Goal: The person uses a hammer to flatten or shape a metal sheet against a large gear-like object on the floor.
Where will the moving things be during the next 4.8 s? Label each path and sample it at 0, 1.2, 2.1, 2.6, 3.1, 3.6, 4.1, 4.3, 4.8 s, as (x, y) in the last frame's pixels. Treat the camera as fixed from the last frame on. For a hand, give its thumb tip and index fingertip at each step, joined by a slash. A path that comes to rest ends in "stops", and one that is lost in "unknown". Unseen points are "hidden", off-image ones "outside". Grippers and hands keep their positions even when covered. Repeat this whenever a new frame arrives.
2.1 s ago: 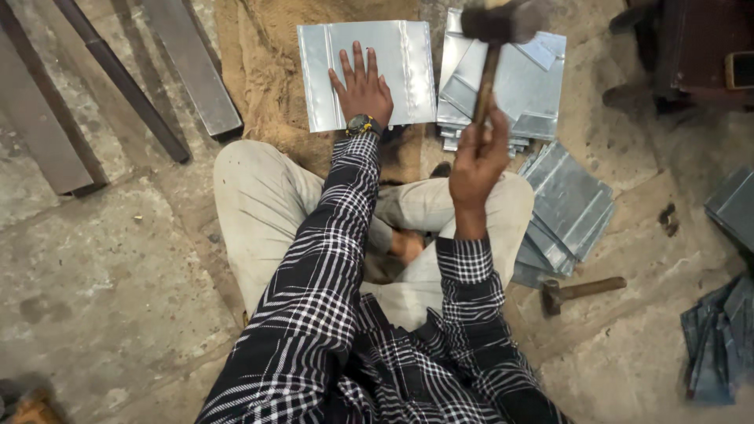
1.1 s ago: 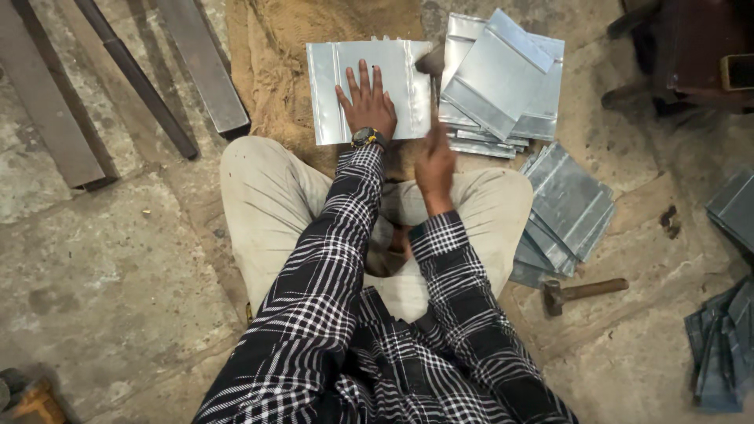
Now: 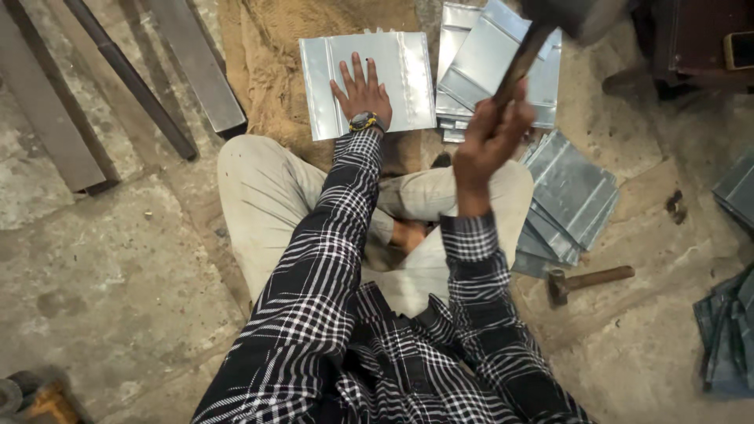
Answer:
wooden-handled sledge hammer: (533, 45) (448, 69) (455, 41) (471, 31) (441, 41) (445, 48) (431, 68) (466, 49) (457, 55)
ridged metal sheet with small hole: (366, 85) (371, 98) (367, 96) (366, 100) (367, 101) (351, 85) (345, 79) stops
left hand: (384, 84)/(370, 55) (388, 98)/(373, 70) (384, 96)/(368, 67) (383, 101)/(367, 71) (383, 102)/(367, 74) (366, 84)/(349, 56) (390, 98)/(346, 50) (390, 100)/(348, 50) (390, 93)/(347, 46)
right hand: (483, 107)/(501, 95) (438, 109)/(448, 90) (441, 104)/(455, 83) (446, 106)/(454, 93) (435, 112)/(445, 98) (449, 115)/(460, 100) (436, 118)/(445, 105) (454, 124)/(467, 107) (453, 122)/(463, 106)

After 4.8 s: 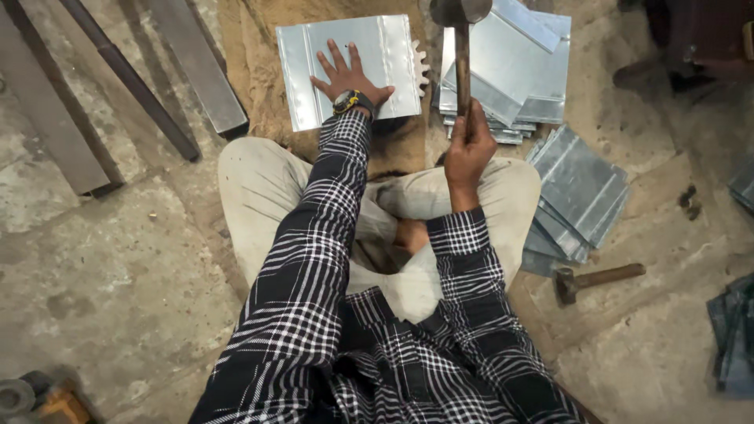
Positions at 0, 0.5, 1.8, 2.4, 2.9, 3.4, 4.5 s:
wooden-handled sledge hammer: (462, 49) (481, 57) (461, 66) (435, 80) (444, 79) (436, 98) (451, 85)
ridged metal sheet with small hole: (349, 71) (348, 63) (348, 57) (345, 50) stops
left hand: (393, 90)/(349, 42) (392, 78)/(346, 33) (395, 94)/(364, 47) (393, 84)/(362, 38) stops
right hand: (458, 119)/(468, 102) (464, 129)/(478, 110) (456, 135)/(468, 116) (439, 136)/(448, 119) (444, 133)/(456, 114) (442, 146)/(455, 128) (446, 145)/(458, 126)

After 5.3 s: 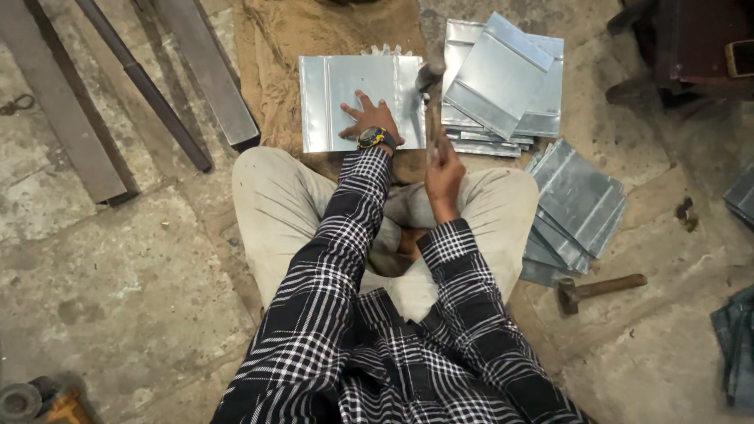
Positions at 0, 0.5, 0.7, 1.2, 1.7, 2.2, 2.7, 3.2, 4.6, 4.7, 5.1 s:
wooden-handled sledge hammer: (435, 104) (436, 91) (462, 55) (449, 86) (444, 76) (432, 90) (435, 81) (428, 94) (457, 88) (458, 78) (433, 84)
ridged metal sheet with small hole: (362, 104) (361, 102) (360, 103) (361, 102) (360, 105) (355, 109) (355, 113) (353, 113) (355, 92) stops
left hand: (404, 143)/(382, 100) (402, 144)/(380, 101) (402, 143)/(381, 108) (364, 119)/(328, 81) (354, 128)/(317, 88) (349, 130)/(311, 92) (348, 135)/(310, 97) (347, 132)/(309, 95) (347, 119)/(309, 90) stops
right hand: (442, 148)/(449, 122) (439, 139)/(446, 119) (457, 125)/(469, 100) (449, 139)/(457, 118) (446, 132)/(453, 114) (436, 138)/(441, 117) (437, 130)/(443, 109) (437, 133)/(445, 116) (458, 141)/(468, 119) (460, 140)/(472, 118) (439, 137)/(445, 118)

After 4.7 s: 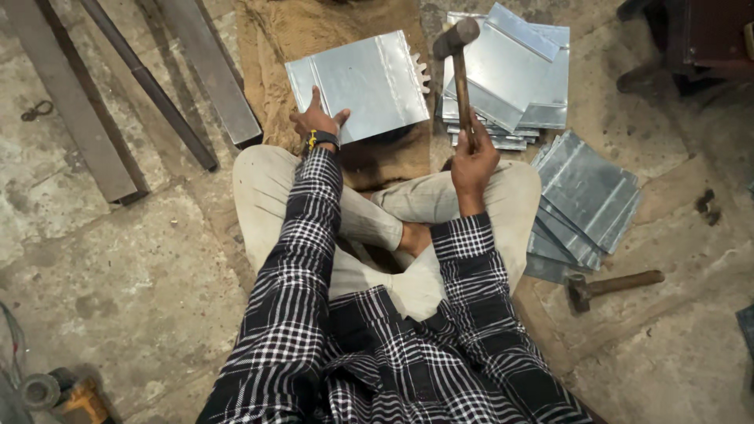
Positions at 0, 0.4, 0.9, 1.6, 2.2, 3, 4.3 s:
wooden-handled sledge hammer: (459, 71) (434, 77) (446, 78) (455, 50) (436, 77) (441, 93) (446, 98)
ridged metal sheet with small hole: (358, 90) (356, 87) (362, 83) (371, 70) (373, 69) (369, 63) (366, 99)
left hand: (348, 115)/(313, 87) (348, 113)/(313, 85) (352, 104)/(315, 73) (362, 92)/(331, 63) (365, 90)/(334, 62) (364, 84)/(327, 55) (397, 143)/(366, 122)
right hand: (462, 134)/(474, 111) (441, 131)/(448, 112) (449, 132)/(455, 115) (458, 128)/(468, 105) (441, 141)/(449, 119) (452, 150)/(459, 131) (451, 145)/(458, 129)

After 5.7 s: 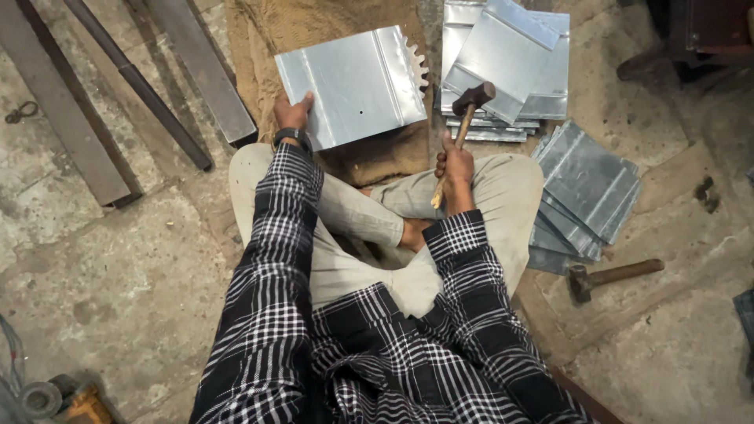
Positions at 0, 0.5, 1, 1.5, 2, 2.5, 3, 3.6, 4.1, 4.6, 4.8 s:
wooden-handled sledge hammer: (465, 124) (469, 136) (465, 129) (466, 83) (432, 101) (432, 95) (665, 24) (499, 26) (565, 45) outside outside
ridged metal sheet with small hole: (351, 88) (370, 94) (376, 93) (387, 124) stops
left hand: (314, 84)/(303, 80) (357, 131)/(359, 124) (350, 127)/(341, 122) (355, 140)/(337, 119) (357, 132)/(316, 103) (393, 150)/(393, 85) (391, 131)/(382, 82) (388, 97)/(386, 76) (387, 102)/(384, 76) stops
right hand: (445, 128)/(446, 147) (450, 127)/(452, 138) (447, 120)/(446, 137) (454, 112)/(450, 135) (421, 111)/(433, 105) (428, 119)/(442, 94) (628, 45)/(697, 22) (494, 72)/(490, 74) (518, 75)/(515, 47) (627, 41)/(600, 22) (681, 26)/(627, 3)

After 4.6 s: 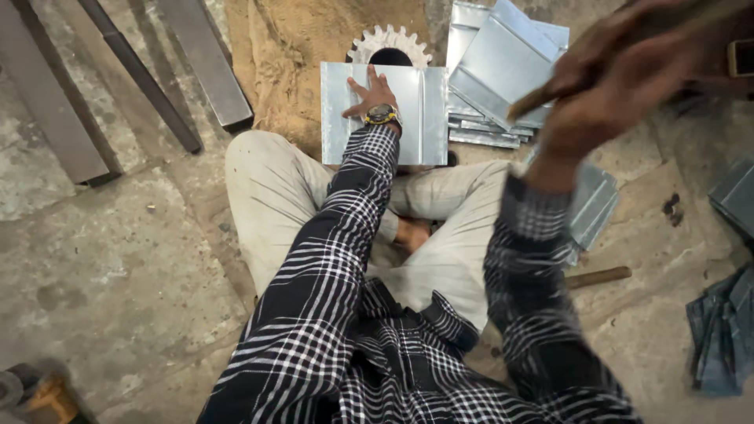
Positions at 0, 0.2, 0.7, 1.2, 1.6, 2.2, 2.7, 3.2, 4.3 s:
wooden-handled sledge hammer: (672, 24) (685, 22) (505, 35) (493, 60) (586, 32) (438, 68) (662, 94) (575, 48) (680, 112)
ridged metal sheet with small hole: (384, 114) (384, 114) (386, 109) (383, 101) (384, 100) (383, 99) (385, 101) (383, 98) (382, 94)
left hand: (382, 92)/(382, 69) (380, 98)/(381, 69) (379, 100)/(377, 69) (378, 92)/(376, 57) (380, 86)/(378, 55) (382, 76)/(381, 54) (379, 87)/(380, 56) (378, 86)/(377, 52) (396, 99)/(387, 63)
right hand: (637, 65)/(612, 43) (688, 57)/(640, 29) (502, 83)/(482, 103) (484, 77)/(485, 64) (550, 84)/(519, 85) (439, 96)/(435, 118) (577, 100)/(559, 66) (534, 96)/(513, 97) (630, 136)/(606, 86)

